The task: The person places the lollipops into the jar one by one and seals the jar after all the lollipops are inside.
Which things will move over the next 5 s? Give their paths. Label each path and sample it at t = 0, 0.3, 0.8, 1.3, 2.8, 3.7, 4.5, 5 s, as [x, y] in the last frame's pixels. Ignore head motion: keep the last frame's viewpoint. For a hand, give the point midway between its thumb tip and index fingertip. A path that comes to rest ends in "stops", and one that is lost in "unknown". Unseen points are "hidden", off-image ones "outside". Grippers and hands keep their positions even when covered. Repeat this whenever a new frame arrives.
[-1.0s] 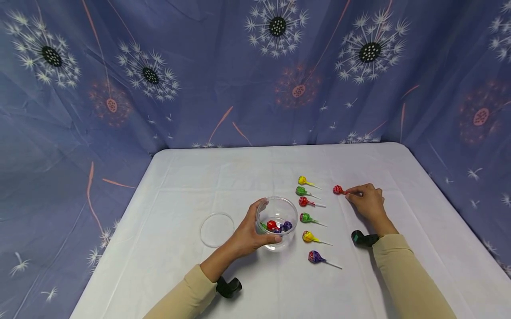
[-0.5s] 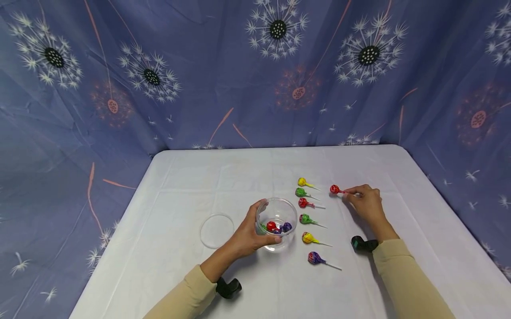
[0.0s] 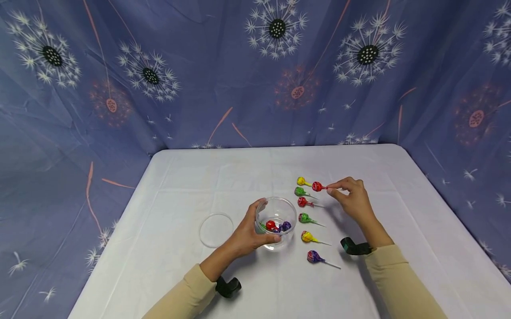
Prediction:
red lollipop: [319, 187] [307, 188] [286, 198] [272, 211] hidden hidden hidden hidden
right hand: [333, 189] [322, 190] [301, 199] [284, 210] [282, 215] [324, 221] [330, 257] [330, 263]

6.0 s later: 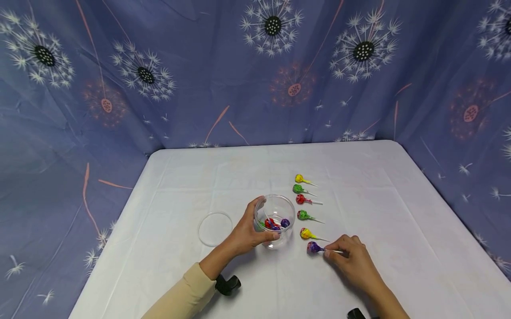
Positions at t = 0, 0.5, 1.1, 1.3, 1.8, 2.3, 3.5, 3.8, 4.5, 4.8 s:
purple lollipop: [315, 248] [312, 225] [294, 206] [287, 205] [274, 209] [274, 212] [278, 216] stops
right hand: [330, 253] [328, 229] [310, 209] [303, 207] [286, 208] [281, 210] [292, 203] [302, 202] [321, 214] [325, 222]

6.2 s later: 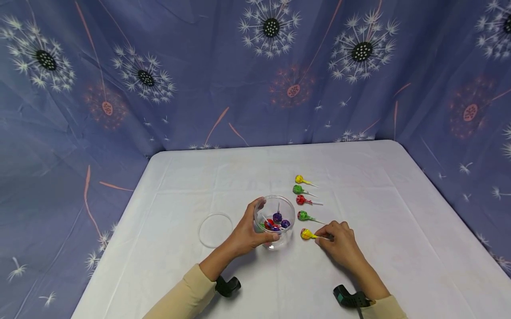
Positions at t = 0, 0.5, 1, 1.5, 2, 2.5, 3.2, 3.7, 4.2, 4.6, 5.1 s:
yellow lollipop: [307, 234] [310, 227] [309, 212] [294, 203] [277, 207] [274, 214] [278, 222] stops
right hand: [321, 240] [326, 232] [324, 215] [309, 205] [291, 207] [282, 212] [282, 211] [301, 201] [318, 203] [320, 213] [317, 219]

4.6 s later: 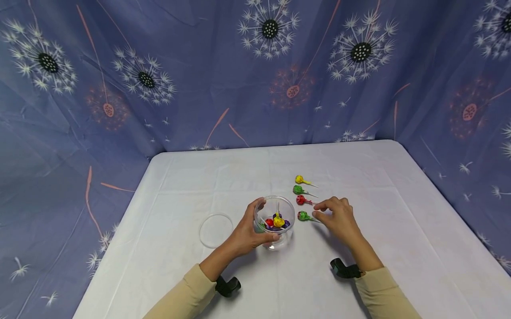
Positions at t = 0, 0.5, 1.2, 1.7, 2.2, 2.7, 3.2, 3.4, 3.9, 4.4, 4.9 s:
green lollipop: [304, 216] [304, 216] [304, 217] [306, 216] [304, 201] [294, 202] [278, 205] [274, 207] [267, 211] stops
right hand: [319, 213] [317, 219] [317, 221] [319, 219] [319, 205] [308, 202] [292, 204] [287, 206] [275, 207] stops

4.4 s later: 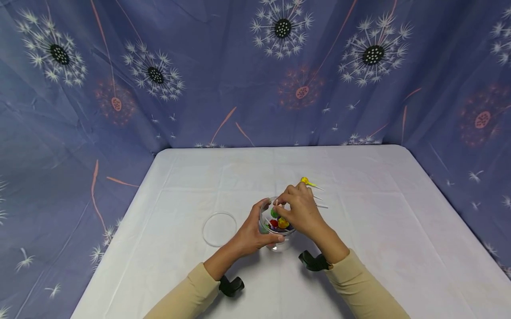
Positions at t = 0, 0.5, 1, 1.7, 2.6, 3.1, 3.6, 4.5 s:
right hand: [280, 208] [281, 205] [297, 195] [319, 193] [321, 203] [322, 206] [324, 206] [323, 196]

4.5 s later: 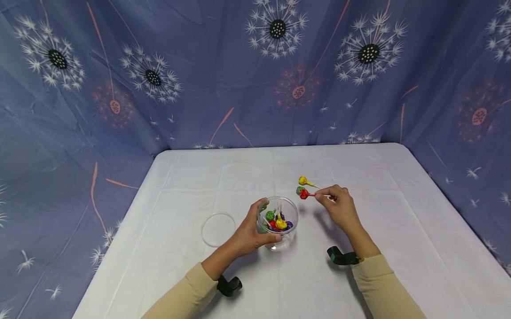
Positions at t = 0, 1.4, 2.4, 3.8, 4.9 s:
red lollipop: [305, 194] [276, 210] [273, 226] stops
right hand: [321, 195] [290, 206] [281, 215] [319, 189] [316, 195]

